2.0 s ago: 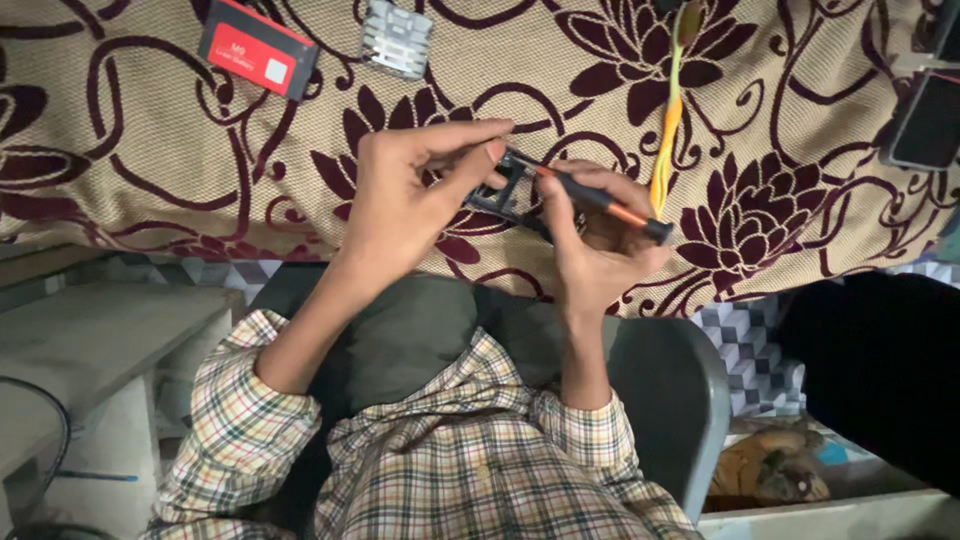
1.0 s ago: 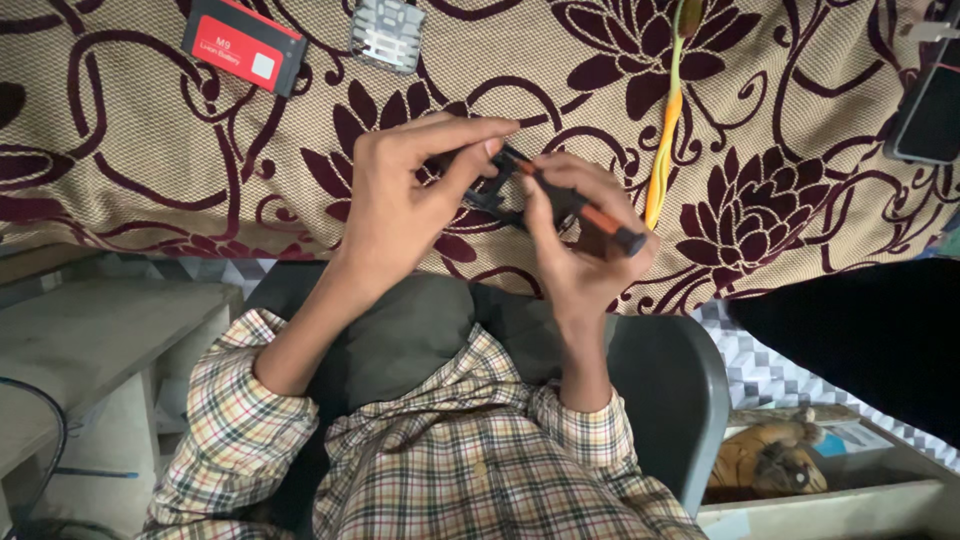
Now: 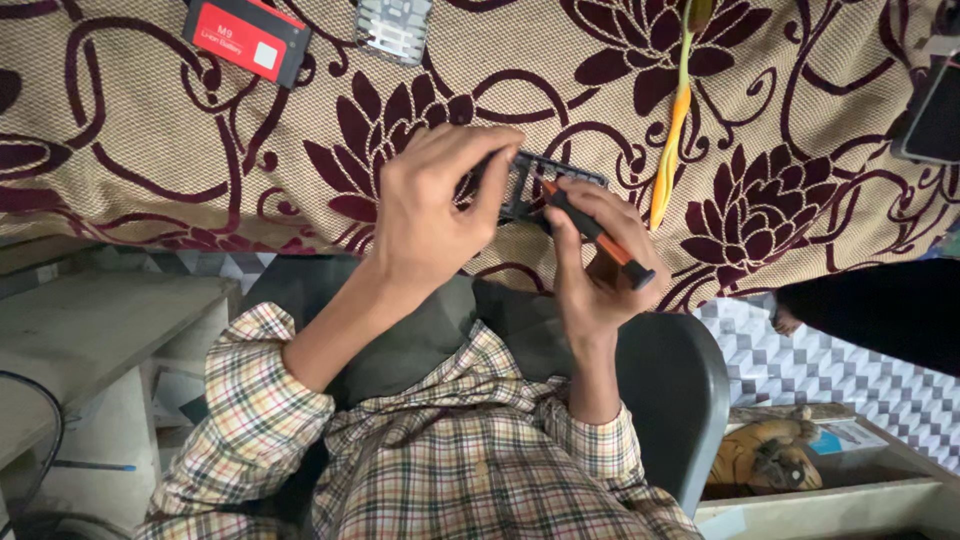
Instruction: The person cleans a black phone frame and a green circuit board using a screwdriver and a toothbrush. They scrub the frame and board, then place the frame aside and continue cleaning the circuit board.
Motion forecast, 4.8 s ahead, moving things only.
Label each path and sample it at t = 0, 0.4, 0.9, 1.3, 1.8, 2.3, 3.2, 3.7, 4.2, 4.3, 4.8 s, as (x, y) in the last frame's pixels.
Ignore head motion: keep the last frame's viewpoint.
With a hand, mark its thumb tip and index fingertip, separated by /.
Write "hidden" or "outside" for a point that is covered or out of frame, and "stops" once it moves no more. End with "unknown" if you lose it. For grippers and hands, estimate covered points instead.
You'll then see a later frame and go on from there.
black phone frame: (533, 186) (537, 181) (522, 175) (527, 173) (534, 170) (543, 170) (561, 161) (562, 156) (562, 158) (564, 163) (573, 157)
black and orange screwdriver: (590, 229) (569, 270) (549, 286) (527, 253) (543, 245) (558, 239) (568, 228) (579, 216) (579, 219) (598, 216) (611, 214)
left hand: (506, 149)/(515, 131) (507, 157)/(504, 143) (499, 149)/(484, 150) (506, 156)/(499, 143) (507, 153)/(501, 143) (508, 152)/(505, 145) (505, 158)/(517, 138) (506, 152)/(515, 134) (500, 149)/(515, 130) (501, 155)/(514, 138) (509, 163)/(517, 138)
right hand: (555, 206)/(578, 196) (546, 233)/(557, 223) (528, 251)/(550, 250) (515, 233)/(527, 225) (528, 223)/(542, 217) (538, 220)/(556, 208) (545, 209)/(560, 196) (557, 201)/(571, 191) (561, 198)/(577, 184) (573, 195)/(589, 181) (588, 193)/(604, 180)

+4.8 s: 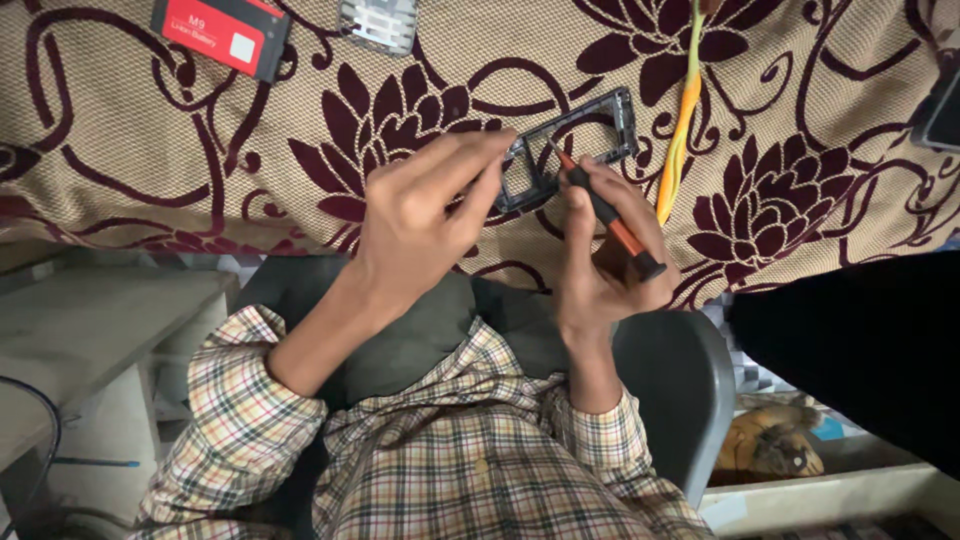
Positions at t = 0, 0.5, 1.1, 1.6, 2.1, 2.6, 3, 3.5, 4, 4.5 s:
black phone frame: (561, 150) (564, 145) (533, 152) (537, 158) (551, 156) (542, 159) (538, 160) (543, 158) (538, 145) (529, 157)
black and orange screwdriver: (603, 208) (596, 210) (596, 198) (625, 177) (621, 156) (607, 218) (642, 189) (571, 237) (534, 235) (632, 191)
left hand: (494, 158)/(501, 132) (489, 152)/(501, 130) (515, 159)/(514, 113) (522, 164)/(512, 93) (528, 165)/(519, 113) (517, 158)/(515, 96) (523, 162)/(510, 113) (523, 161)/(511, 119) (508, 159)/(498, 114) (511, 163)/(503, 132)
right hand: (579, 186)/(595, 173) (577, 194)/(597, 181) (575, 183)/(593, 170) (603, 157)/(603, 143) (629, 149)/(612, 137) (579, 190)/(602, 177) (617, 167)/(620, 159) (557, 204)/(573, 191) (516, 208)/(535, 186) (616, 171)/(618, 157)

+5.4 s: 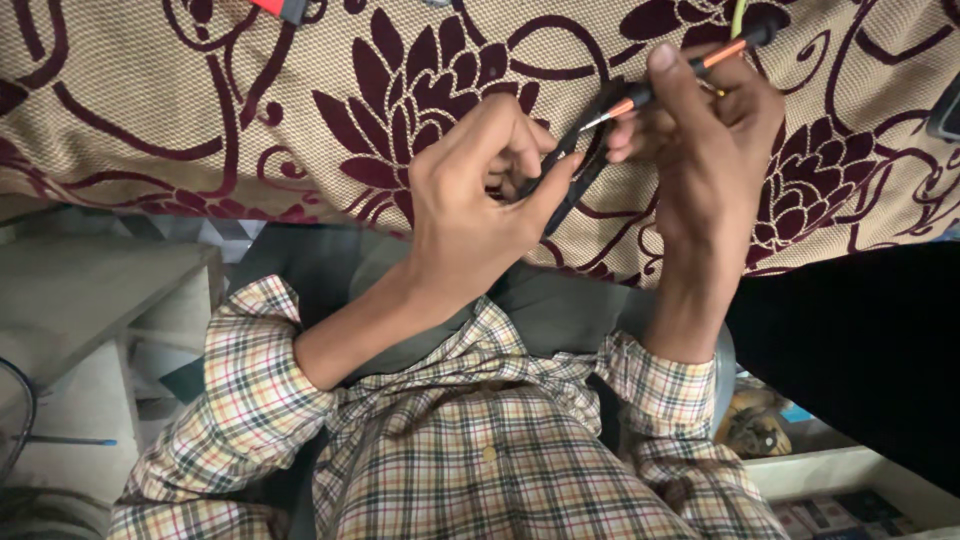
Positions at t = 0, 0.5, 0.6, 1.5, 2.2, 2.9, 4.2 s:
black and orange screwdriver: (675, 78) (667, 87) (680, 83) (681, 176) (742, 183) (672, 198) (706, 189)
left hand: (571, 149)/(531, 160) (574, 158)/(537, 172) (573, 151)/(534, 170) (569, 151)/(530, 172) (573, 147)/(570, 91) (576, 167)/(589, 108) (578, 168)/(589, 112)
right hand: (667, 53)/(649, 78) (664, 60)/(637, 84) (678, 65)/(658, 73) (651, 166)/(665, 155) (720, 156)/(725, 149) (650, 169)/(662, 156) (692, 178)/(696, 165)

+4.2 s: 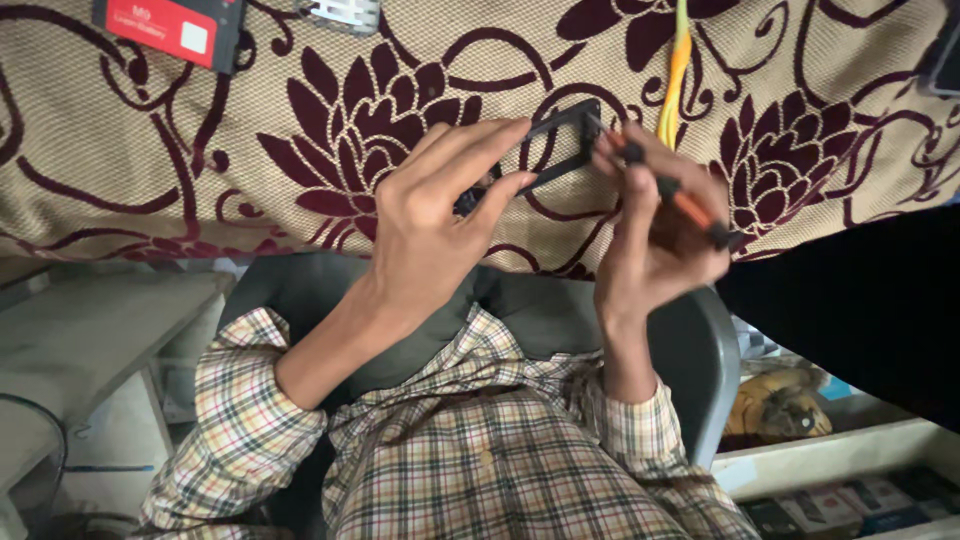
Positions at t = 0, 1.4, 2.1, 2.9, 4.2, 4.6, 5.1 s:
black and orange screwdriver: (662, 183) (583, 247) (593, 246) (628, 244) (614, 258) (625, 234) (649, 233)
right hand: (644, 173)/(649, 159) (574, 246)/(575, 237) (577, 235)/(580, 227) (611, 221)/(611, 215) (590, 227)/(598, 223) (610, 216)/(618, 209) (632, 216)/(640, 209)

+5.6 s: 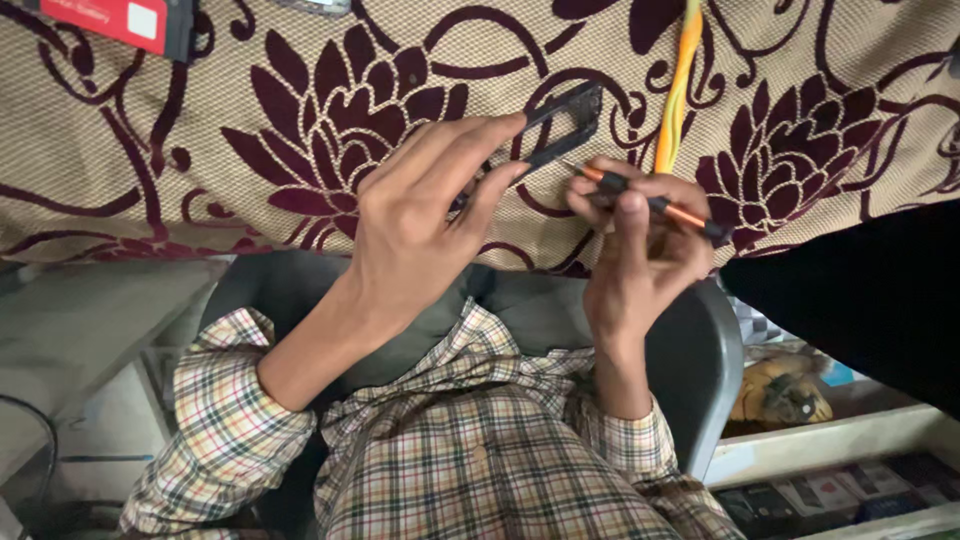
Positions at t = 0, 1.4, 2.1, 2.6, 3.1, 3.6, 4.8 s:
black phone frame: (530, 144) (530, 146) (528, 150) (537, 145) (535, 145) (530, 145) (493, 116)
black and orange screwdriver: (645, 199) (658, 213) (674, 216) (663, 201) (675, 193) (790, 194) (744, 46)
yellow and green toothbrush: (686, 56) (686, 56) (686, 56) (686, 56) (686, 56) (686, 56) (625, 193)
left hand: (515, 163)/(515, 116) (520, 164)/(517, 113) (513, 171)/(515, 129) (517, 166)/(518, 123) (518, 169)/(517, 125) (520, 169)/(521, 115) (484, 170)/(479, 80)
right hand: (629, 193)/(635, 184) (647, 188)/(654, 184) (660, 198)/(671, 192) (652, 182)/(661, 176) (658, 177)/(667, 171) (775, 160)/(788, 148) (633, 200)/(626, 176)

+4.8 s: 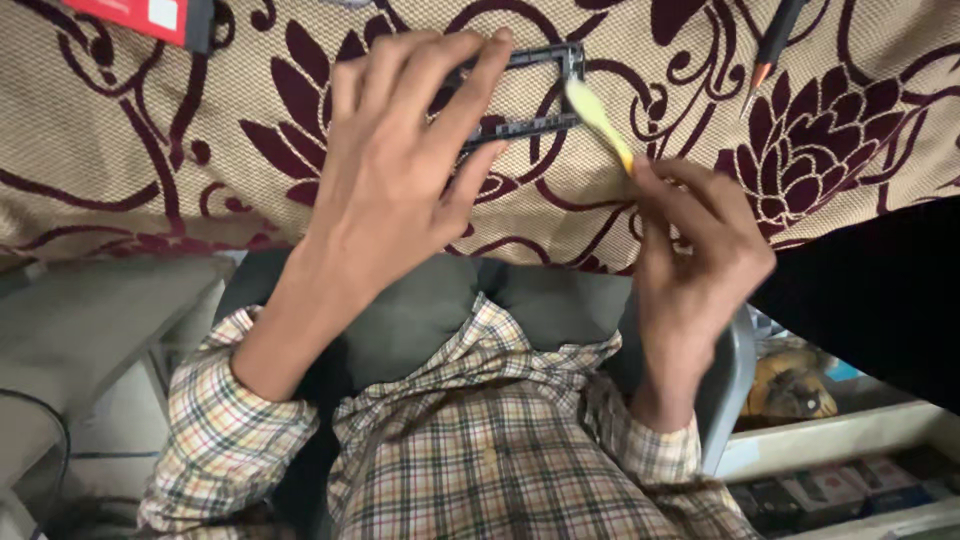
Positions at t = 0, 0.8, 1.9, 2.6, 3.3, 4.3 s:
black phone frame: (507, 99) (509, 90) (494, 94) (485, 82) (483, 100) (505, 86)
yellow and green toothbrush: (642, 177) (681, 162) (636, 199) (694, 98) (643, 176) (623, 161)
left hand: (496, 155)/(494, 61) (476, 122)/(518, 57) (470, 125)/(505, 54) (469, 135)/(495, 43) (448, 154)/(502, 48) (483, 124)/(518, 49)
right hand: (648, 185)/(642, 160) (691, 160)/(672, 162) (648, 219)/(640, 196) (709, 115)/(690, 110) (653, 178)/(647, 152) (626, 188)/(611, 159)

